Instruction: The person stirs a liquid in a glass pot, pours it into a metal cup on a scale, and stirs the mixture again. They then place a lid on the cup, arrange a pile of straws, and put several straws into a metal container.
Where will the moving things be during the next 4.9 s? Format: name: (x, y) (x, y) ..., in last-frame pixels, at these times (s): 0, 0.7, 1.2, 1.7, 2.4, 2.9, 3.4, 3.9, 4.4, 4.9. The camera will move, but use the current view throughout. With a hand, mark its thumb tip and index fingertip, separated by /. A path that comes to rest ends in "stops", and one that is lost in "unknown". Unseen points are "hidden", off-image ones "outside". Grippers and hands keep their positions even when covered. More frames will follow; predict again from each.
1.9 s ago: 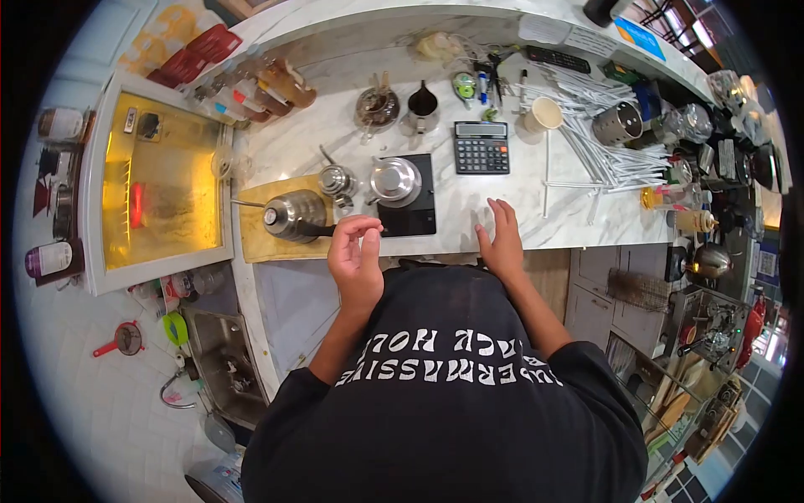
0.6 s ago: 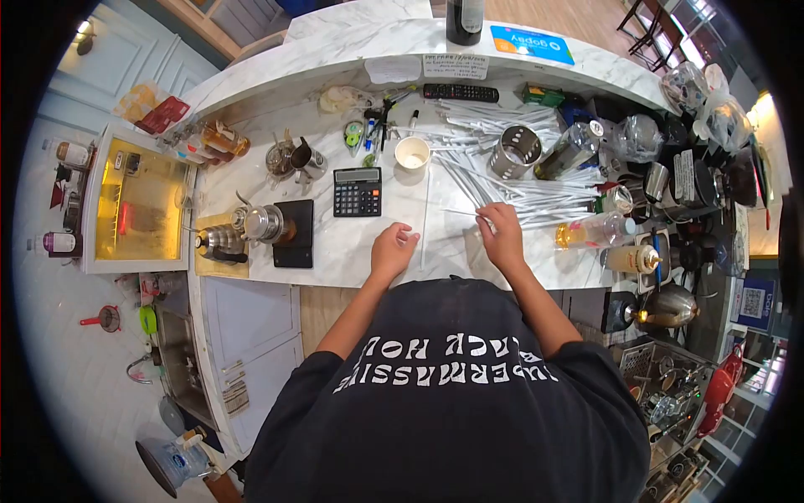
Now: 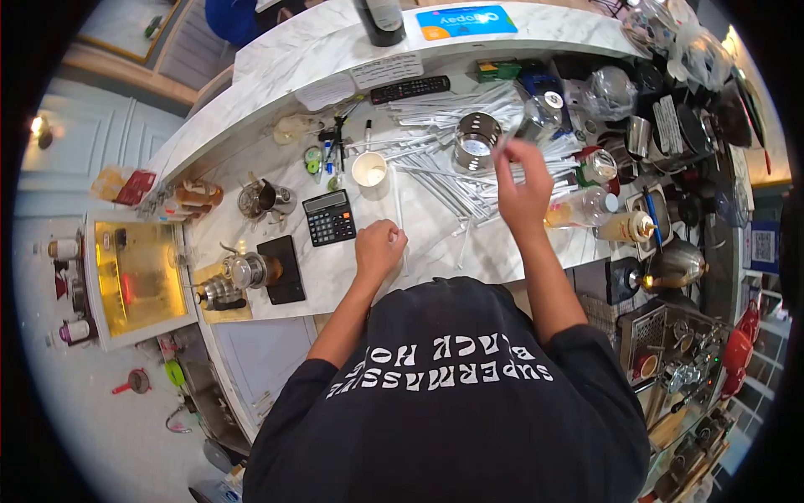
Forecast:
perforated steel container: (476, 141) (476, 141) (476, 141) (483, 137) (383, 227) (373, 249) (377, 267) stops
white wrapped straw: (505, 141) (484, 102) (484, 102) (484, 102) hidden hidden hidden hidden hidden hidden
white wrapped straw: (400, 216) (441, 76) (461, 113) (461, 113) hidden hidden hidden hidden hidden hidden
white wrapped straw: hidden hidden hidden hidden hidden (455, 205) (378, 241) (360, 254) (361, 248) (360, 244)
left hand: (401, 231)/(394, 231) (461, 103)/(452, 98) (443, 158)/(434, 148) (472, 157)/(469, 148) (382, 261)/(373, 255) (367, 279)/(359, 273) (365, 297)/(360, 290) (353, 297)/(334, 270) (353, 295)/(339, 272) (353, 293)/(342, 271)
right hand: (495, 152)/(502, 142) (499, 201)/(503, 190) (489, 203)/(494, 191) (496, 212)/(501, 199) (452, 229)/(446, 205) (463, 217)/(459, 202) (366, 248)/(368, 234) (363, 255)/(372, 237) (350, 246)/(358, 238) (350, 247)/(358, 237)

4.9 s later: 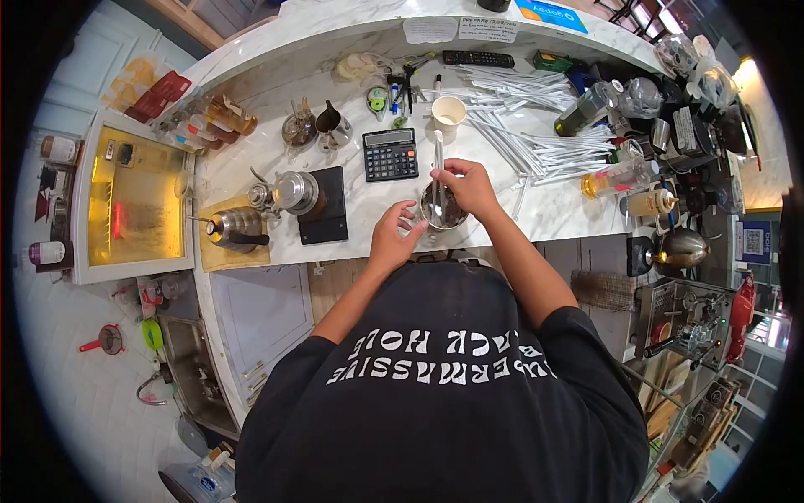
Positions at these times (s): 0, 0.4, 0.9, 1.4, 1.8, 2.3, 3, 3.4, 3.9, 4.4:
white wrapped straw: hidden hidden hidden hidden hidden (513, 152) (541, 147) (550, 124) (552, 134) (513, 114)
white wrapped straw: hidden hidden hidden hidden hidden hidden (504, 140) (488, 143) (513, 161) (428, 163)
left hand: (425, 223)/(413, 201) (425, 223)/(414, 203) (424, 224)/(413, 204) (435, 228)/(428, 204) (440, 216)/(430, 193) (488, 208)/(476, 187) (524, 161)/(512, 157) (508, 152)/(497, 161) (520, 185)/(513, 193) (454, 197)/(447, 197)
right hand: (434, 172)/(436, 167) (441, 172)/(444, 167) (437, 173)/(442, 165) (464, 183)/(466, 173) (520, 177)/(521, 173) (526, 160)/(530, 157) (564, 170)/(566, 171) (578, 156)/(578, 159) (560, 172)/(556, 170) (502, 169)/(505, 162)

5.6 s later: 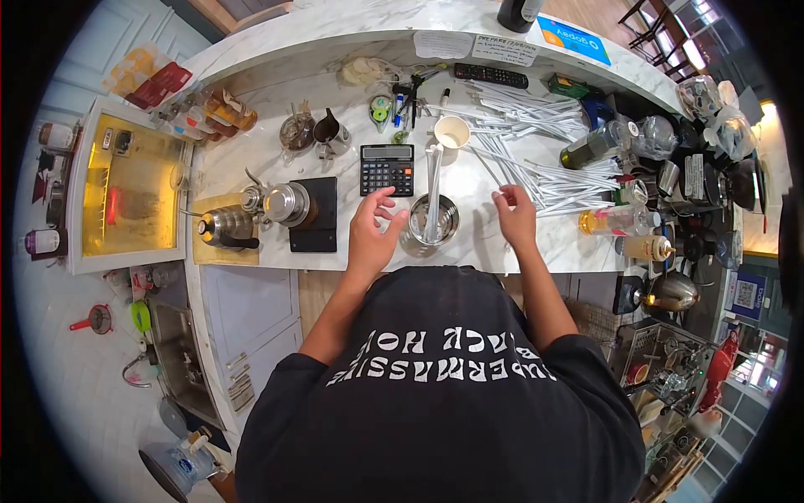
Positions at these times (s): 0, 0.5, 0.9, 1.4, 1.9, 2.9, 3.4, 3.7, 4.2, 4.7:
white wrapped straw: hidden (513, 175) (531, 210) (538, 217) (523, 199) hidden hidden hidden hidden hidden
white wrapped straw: hidden hidden (549, 198) (543, 196) (522, 200) (375, 197) (420, 188) (420, 188) hidden hidden
left hand: (406, 212)/(392, 188) (417, 227)/(407, 210) (510, 222)/(503, 202) (517, 215)/(509, 212) (510, 228)/(503, 227) (401, 235)/(391, 234) (417, 219)/(402, 191) (426, 201)/(418, 185) (415, 213)/(405, 192) (473, 225)/(467, 209)
right hand: (494, 193)/(501, 188) (523, 186)/(527, 182) (548, 233)/(549, 230) (557, 235)/(556, 231) (551, 224)/(549, 220) (481, 225)/(488, 207) (475, 227)/(481, 217) (456, 198)/(461, 186) (507, 196)/(514, 192) (526, 201)/(531, 202)

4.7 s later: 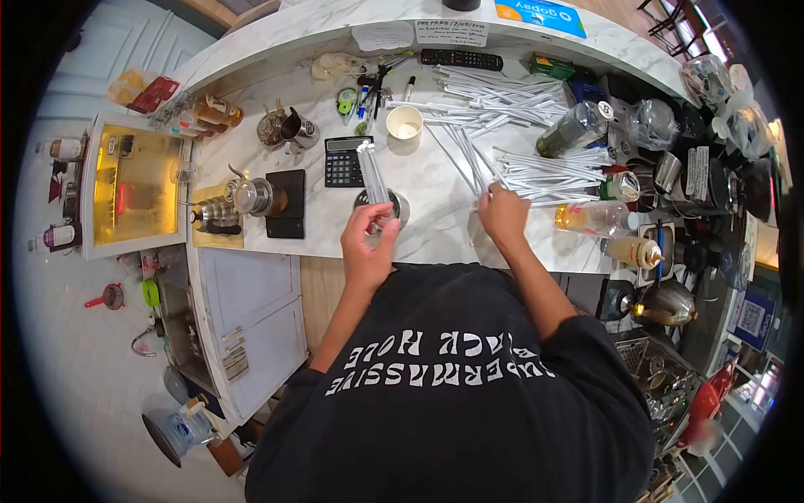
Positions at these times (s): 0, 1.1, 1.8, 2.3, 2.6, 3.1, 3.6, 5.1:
white wrapped straw: hidden (518, 150) (504, 172) (412, 132) hidden hidden hidden hidden
white wrapped straw: hidden (487, 166) (422, 193) (314, 224) (308, 193) (354, 172) (360, 174) hidden
left hand: (395, 220)/(390, 204) (500, 165)/(489, 183) (440, 224)/(436, 225) (343, 242)/(343, 242) (334, 225)/(333, 223) (364, 203)/(352, 179) (363, 193)/(357, 185) (482, 184)/(465, 191)
right hand: (485, 193)/(492, 194) (538, 192)/(528, 194) (500, 205)/(499, 200) (391, 182)/(397, 177) (413, 210)/(421, 195) (428, 216)/(431, 209) (434, 194)/(438, 188) (521, 211)/(527, 222)

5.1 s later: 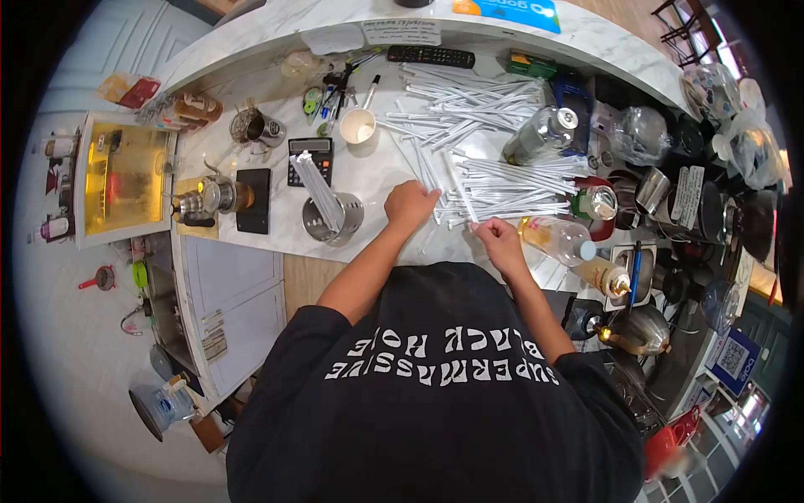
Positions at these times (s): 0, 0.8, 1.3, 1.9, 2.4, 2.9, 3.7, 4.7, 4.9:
white wrapped straw: (461, 189) (469, 192) (326, 184) (321, 194) (320, 197) (314, 196) hidden hidden hidden
white wrapped straw: (423, 170) (341, 199) (267, 181) (301, 194) hidden hidden hidden hidden hidden
left hand: (437, 190)/(421, 196) (360, 241)/(358, 244) (285, 227)/(283, 222) (301, 218)/(286, 185) (304, 205)/(300, 186) (299, 210)/(295, 194) (262, 254)/(254, 242) (182, 236)/(182, 224) (184, 236)/(184, 224)
right hand: (473, 222)/(479, 234) (431, 230)/(439, 235) (325, 219)/(333, 206) (348, 235)/(363, 227) (329, 184)/(346, 172) (319, 180)/(326, 167) (288, 257)/(289, 241) (204, 213)/(202, 184) (206, 206)/(216, 179)

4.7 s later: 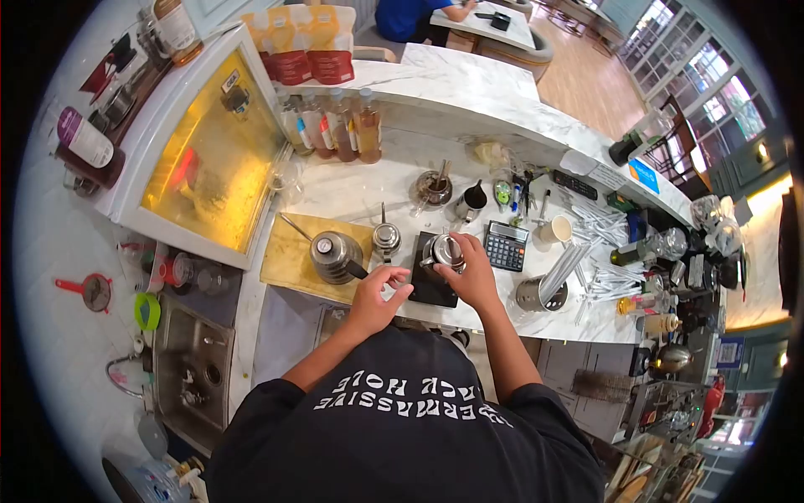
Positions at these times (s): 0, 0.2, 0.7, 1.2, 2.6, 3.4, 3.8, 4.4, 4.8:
round steel lid: (447, 250) (475, 250) (479, 290) (478, 287) stops
thin metal spoon: hidden hidden hidden hidden (480, 201) (473, 258) (468, 252) (466, 252) (460, 253)
left hand: (410, 287)/(406, 271) (409, 287)/(406, 271) (402, 280)/(400, 267) (396, 274)/(394, 260) (421, 253)/(417, 239) (425, 266)/(423, 257) (428, 265)/(421, 262) (430, 259)/(424, 266) (430, 258)/(422, 267)
right hand: (439, 266)/(453, 231) (458, 258)/(478, 233) (469, 298)/(486, 280) (466, 295)/(485, 277) (482, 199)/(485, 199) (476, 264)/(479, 261) (478, 264)/(476, 257) (487, 264)/(480, 253) (479, 265)/(473, 254)

